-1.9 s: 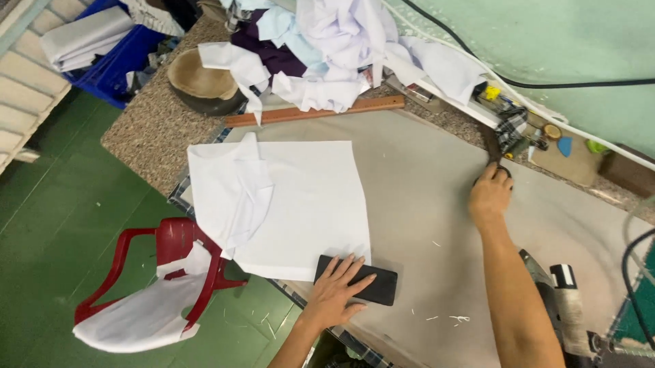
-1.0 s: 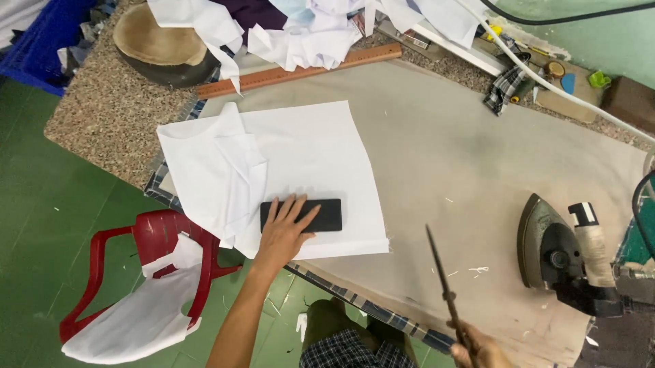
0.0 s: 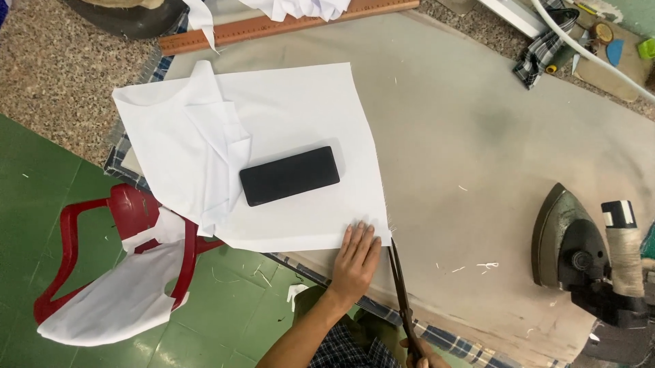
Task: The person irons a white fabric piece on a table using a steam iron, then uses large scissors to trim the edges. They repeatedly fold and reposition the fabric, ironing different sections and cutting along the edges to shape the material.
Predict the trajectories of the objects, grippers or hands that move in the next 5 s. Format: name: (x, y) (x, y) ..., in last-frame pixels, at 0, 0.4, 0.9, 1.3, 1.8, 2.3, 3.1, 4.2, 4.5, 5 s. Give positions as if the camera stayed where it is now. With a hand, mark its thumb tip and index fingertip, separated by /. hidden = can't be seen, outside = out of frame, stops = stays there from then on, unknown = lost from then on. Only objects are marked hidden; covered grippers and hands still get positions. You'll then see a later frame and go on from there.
large dark metal scissors: (404, 305) (400, 302) (399, 297) (399, 297) (405, 303) (432, 307) (398, 276) (397, 265) (397, 264) (396, 255)
right hand: (420, 347)/(402, 344) (404, 340)/(393, 342) (395, 337)/(391, 332) (396, 339)/(393, 338) (422, 343)/(401, 345) (442, 347)/(425, 340) (393, 313)/(385, 305) (391, 303)/(385, 296) (389, 304)/(388, 303) (391, 294)/(388, 285)

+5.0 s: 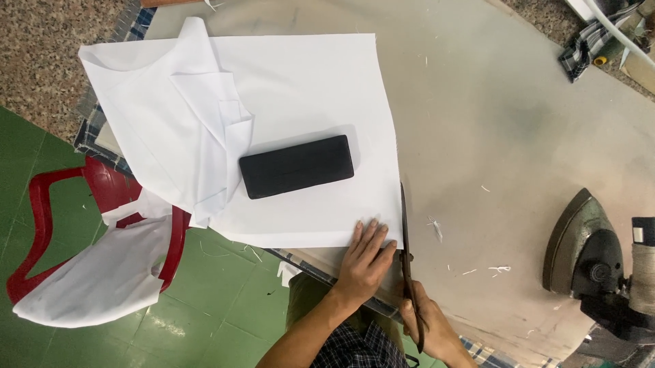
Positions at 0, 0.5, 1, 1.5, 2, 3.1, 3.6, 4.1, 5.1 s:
large dark metal scissors: (406, 256) (407, 255) (407, 240) (407, 229) (407, 228) (407, 218) (407, 214) (405, 202) (407, 190)
right hand: (401, 299)/(395, 285) (404, 299)/(402, 271) (401, 284)/(394, 267) (400, 273)/(395, 252) (400, 272)/(395, 253) (397, 259)/(396, 259) (403, 257)/(398, 248) (399, 244)/(396, 243) (404, 229)/(401, 232)

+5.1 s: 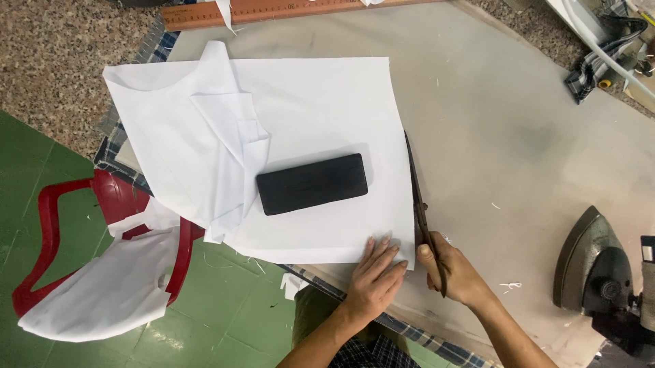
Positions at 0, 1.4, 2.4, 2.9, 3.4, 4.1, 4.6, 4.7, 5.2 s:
large dark metal scissors: (420, 206) (420, 193) (418, 181) (482, 221) (468, 222) (439, 205) (416, 166) (414, 164) (410, 166)
black rectangular weight block: (312, 184) (312, 184) (312, 184) (312, 184) (284, 111) stops
left hand: (405, 268)/(405, 265) (404, 268)/(405, 264) (411, 272)/(407, 264) (374, 204)/(352, 170) (395, 153)/(379, 135) (394, 150)/(393, 155) stops
right hand: (419, 246)/(414, 248) (421, 232)/(418, 238) (422, 218)/(417, 229) (499, 263)/(472, 258) (480, 263)/(469, 252) (457, 241)/(439, 242) (425, 201)/(412, 209) (421, 200)/(410, 210) (410, 203)/(407, 216)

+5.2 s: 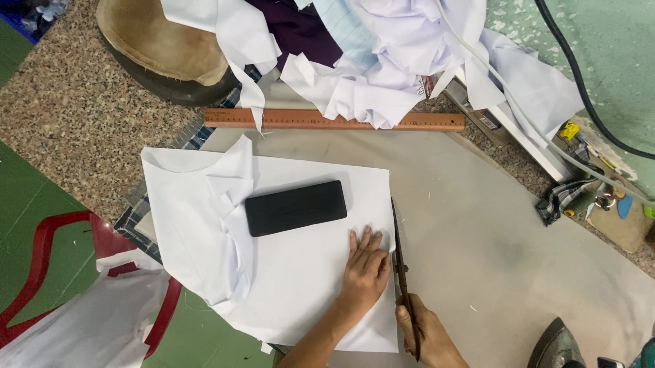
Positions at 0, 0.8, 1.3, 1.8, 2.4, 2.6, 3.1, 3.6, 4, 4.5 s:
large dark metal scissors: (401, 268) (397, 257) (396, 248) (395, 245) (403, 240) (405, 238) (420, 255) (401, 259) (394, 241) (392, 241)
right hand: (398, 307)/(394, 313) (393, 295)/(391, 305) (392, 284)/(386, 292) (391, 280)/(381, 288) (411, 275)/(398, 286) (413, 272)/(398, 282) (420, 289)/(406, 295) (407, 293)/(404, 313) (392, 274)/(384, 284) (385, 272)/(380, 277)

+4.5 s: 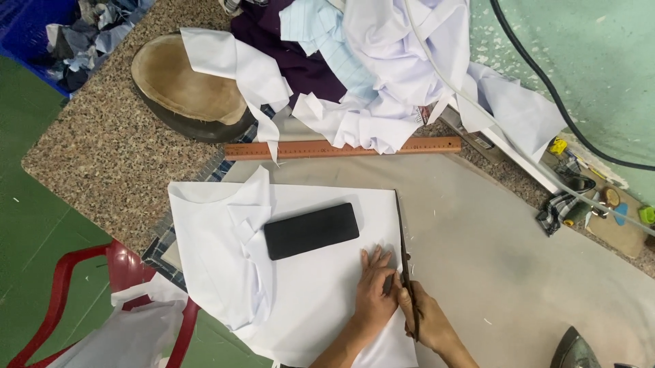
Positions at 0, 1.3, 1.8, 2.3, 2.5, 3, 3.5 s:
large dark metal scissors: (405, 257) (496, 284) (492, 284) stops
left hand: (396, 272)/(394, 276) outside outside outside outside/(309, 362) outside/(293, 365) outside/(287, 366)
right hand: (400, 287)/(396, 293) (464, 303)/(496, 305) (484, 311)/(495, 288) (415, 365)/(408, 360) (417, 356)/(409, 359) outside outside

